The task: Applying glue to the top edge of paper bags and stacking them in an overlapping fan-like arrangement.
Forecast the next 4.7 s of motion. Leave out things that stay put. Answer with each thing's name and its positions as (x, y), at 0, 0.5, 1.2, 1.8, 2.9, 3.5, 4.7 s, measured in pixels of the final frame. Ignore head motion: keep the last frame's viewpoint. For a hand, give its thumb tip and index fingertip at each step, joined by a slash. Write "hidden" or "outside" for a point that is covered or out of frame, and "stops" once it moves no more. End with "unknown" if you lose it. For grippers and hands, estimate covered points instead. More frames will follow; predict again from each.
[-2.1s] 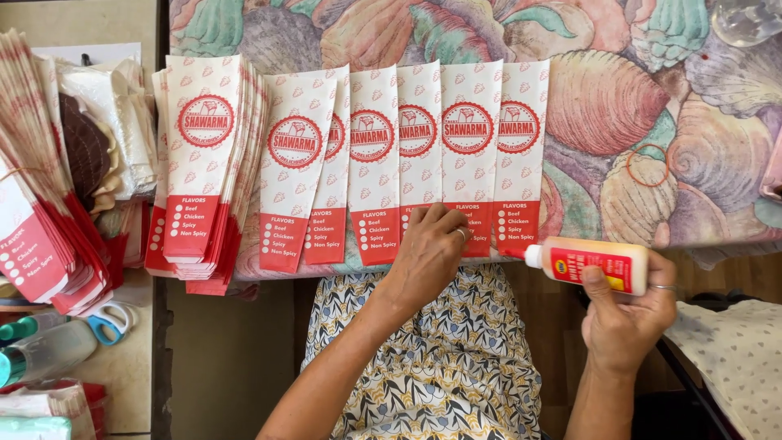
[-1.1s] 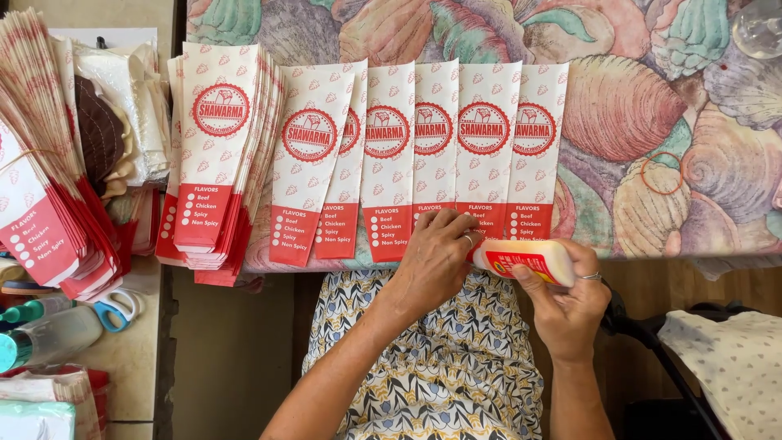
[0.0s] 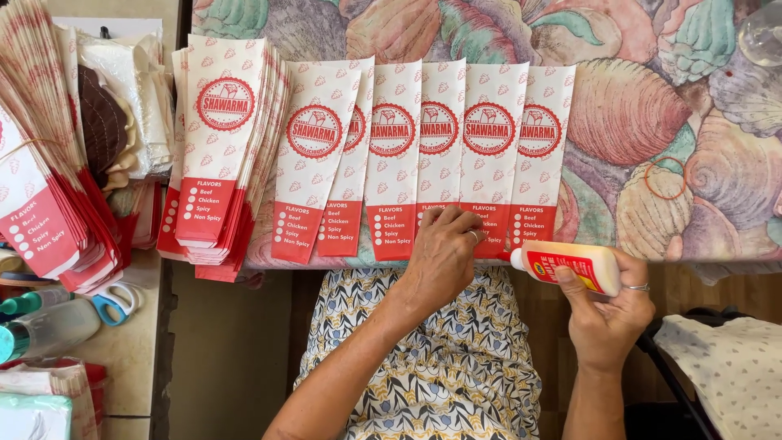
white glue bottle: (566, 266) (569, 266) (584, 268) (489, 254) (503, 255) (527, 251) (433, 249)
left hand: (473, 239)/(483, 235) (474, 242)/(480, 234) (440, 232)/(464, 219) (425, 260)/(438, 233) (417, 240)/(436, 238) (419, 242)/(440, 230) (380, 269)/(389, 243)
right hand: (564, 265)/(597, 255) (565, 265)/(598, 256) (588, 268)/(627, 263) (484, 258)/(510, 236) (490, 261)/(520, 240) (521, 254)/(550, 238) (429, 257)/(452, 232)

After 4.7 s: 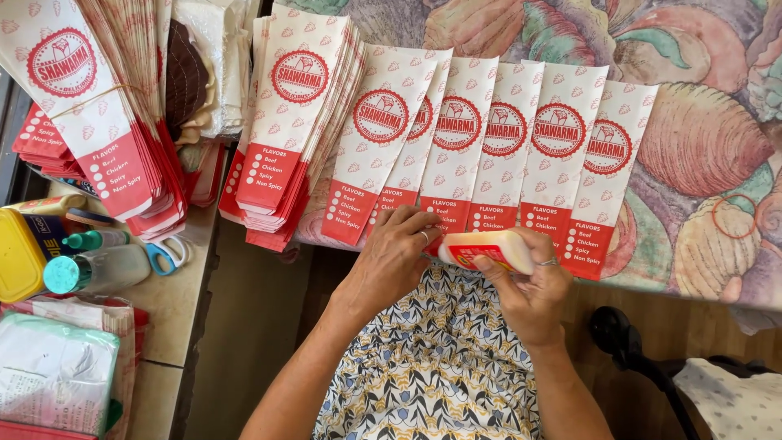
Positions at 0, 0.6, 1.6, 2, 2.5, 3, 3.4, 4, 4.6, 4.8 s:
white glue bottle: (486, 252) (525, 256) (532, 258) (488, 253) (541, 258) (452, 237) (419, 231) (440, 234) (492, 234) (481, 229)
left hand: (425, 264)/(439, 239) (427, 265)/(440, 239) (441, 254)/(441, 238) (428, 240)/(440, 239) (416, 226)/(435, 218) (376, 244)/(380, 226) (372, 250)/(380, 223) (376, 236)/(380, 226) (363, 235)/(385, 228) (351, 226)/(380, 221)
right hand: (481, 259)/(509, 238) (518, 260)/(553, 240) (525, 261)/(559, 241) (485, 255)/(514, 237) (542, 261)/(577, 250) (452, 241)/(478, 218) (419, 238)/(436, 214) (436, 241)/(459, 216) (493, 234)/(526, 214) (485, 228)/(518, 207)

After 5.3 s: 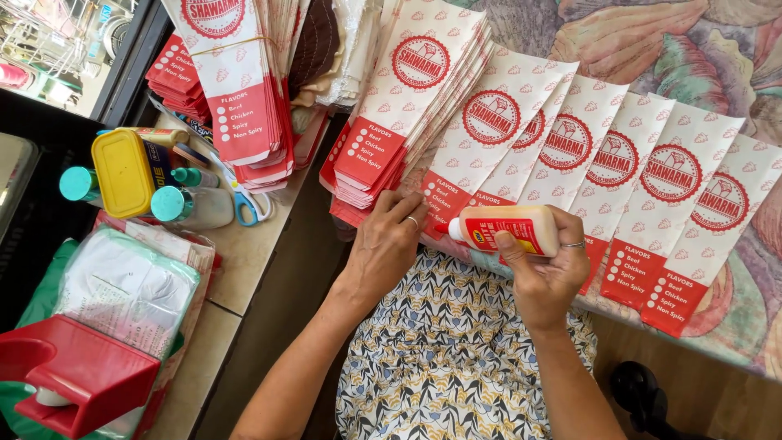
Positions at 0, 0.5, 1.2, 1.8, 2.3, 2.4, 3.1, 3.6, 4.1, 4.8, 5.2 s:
white glue bottle: (505, 230) (510, 231) (463, 215) (463, 214) (502, 230) (493, 230) (483, 225) (645, 270) outside outside outside
left hand: (419, 221)/(428, 211) (430, 216)/(431, 206) (414, 238)/(428, 204) (413, 237)/(427, 203) (421, 223)/(430, 202) (422, 223)/(431, 201) (411, 214)/(432, 200) (415, 225)/(434, 206) (610, 284)/(663, 283) (671, 331)/(687, 322) (684, 335)/(675, 333)
right hand: (506, 234)/(535, 213) (511, 233)/(540, 212) (462, 219)/(486, 195) (465, 220)/(487, 197) (501, 232)/(530, 211) (487, 233)/(515, 212) (480, 227)/(506, 206) (678, 267)/(705, 266) outside (710, 341)/(724, 332) (722, 344)/(719, 341)

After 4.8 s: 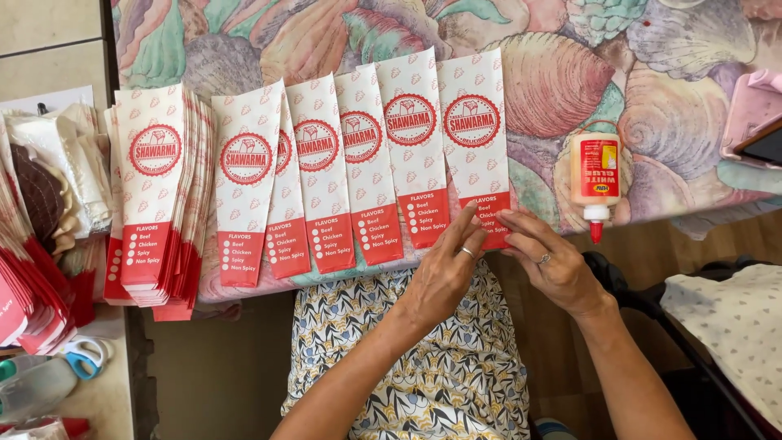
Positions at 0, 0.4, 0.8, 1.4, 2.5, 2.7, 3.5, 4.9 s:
red and white shawarma paper bag: (415, 148) (415, 148) (415, 148) (415, 148) (415, 148) (415, 148) (415, 148) (434, 159)
left hand: (478, 251)/(483, 237) (483, 250)/(481, 251) (485, 243)/(484, 247) (480, 242)/(481, 232) (500, 240)/(478, 227) (482, 245)/(480, 234) (442, 259)/(450, 246) (437, 254)/(434, 255)
right hand: (495, 246)/(495, 234) (504, 243)/(500, 242) (507, 237)/(513, 243) (509, 228)/(517, 230) (514, 225)/(517, 231) (516, 225)/(517, 231) (500, 233)/(494, 214) (459, 249)/(460, 251)

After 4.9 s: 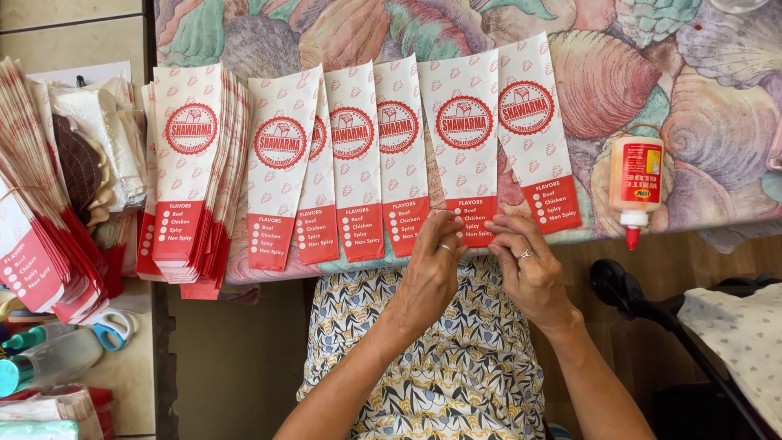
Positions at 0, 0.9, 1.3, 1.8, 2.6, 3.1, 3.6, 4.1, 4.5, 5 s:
red and white shawarma paper bag: (467, 150) (465, 149) (465, 151) (464, 151) (463, 156) (493, 148) stops
red and white shawarma paper bag: (402, 156) (402, 156) (402, 156) (402, 156) (402, 157) (430, 154) stops
left hand: (466, 245)/(462, 247) (478, 235)/(460, 230) (456, 238)/(458, 230) (466, 237)/(458, 235) (455, 241)/(433, 206) (459, 264)/(450, 214) (432, 259)/(432, 257) (434, 249)/(431, 255) (431, 248)/(427, 246) (447, 242)/(430, 231)
right hand: (490, 242)/(490, 244) (492, 230)/(496, 233) (467, 234)/(495, 224) (488, 230)/(496, 231) (484, 244)/(469, 228) (486, 241)/(479, 221) (455, 257)/(451, 249) (455, 248)/(456, 247) (443, 244)/(458, 236) (458, 238)/(460, 233)

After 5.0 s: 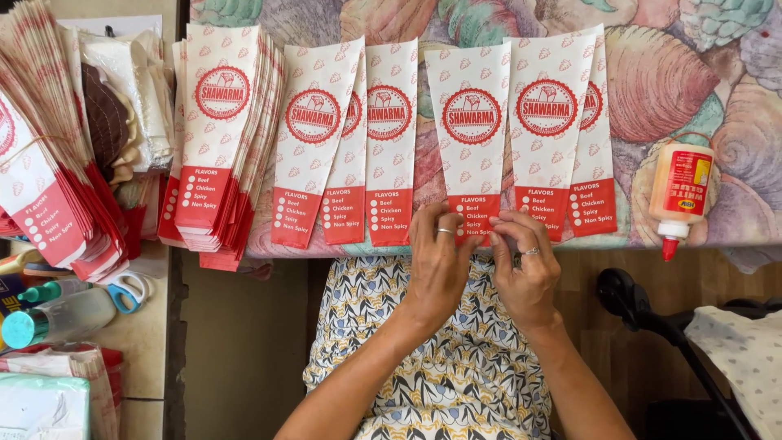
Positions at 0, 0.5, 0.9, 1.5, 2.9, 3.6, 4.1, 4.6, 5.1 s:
red and white shawarma paper bag: (472, 147) (470, 147) (472, 148) (473, 149) (500, 145) stops
red and white shawarma paper bag: (390, 143) (390, 143) (390, 143) (404, 148) (436, 150) stops
left hand: (477, 234)/(461, 222) (462, 239)/(460, 228) (464, 240)/(459, 224) (456, 231)/(438, 202) (431, 253)/(432, 233) (429, 243)/(424, 247) (427, 242)/(418, 237) (431, 236)/(409, 226) (416, 238)/(410, 227)
right hand: (492, 232)/(494, 227) (491, 230)/(502, 220) (495, 231)/(501, 222) (494, 236)/(497, 214) (451, 252)/(448, 238) (454, 242)/(457, 245) (454, 233)/(458, 232) stops

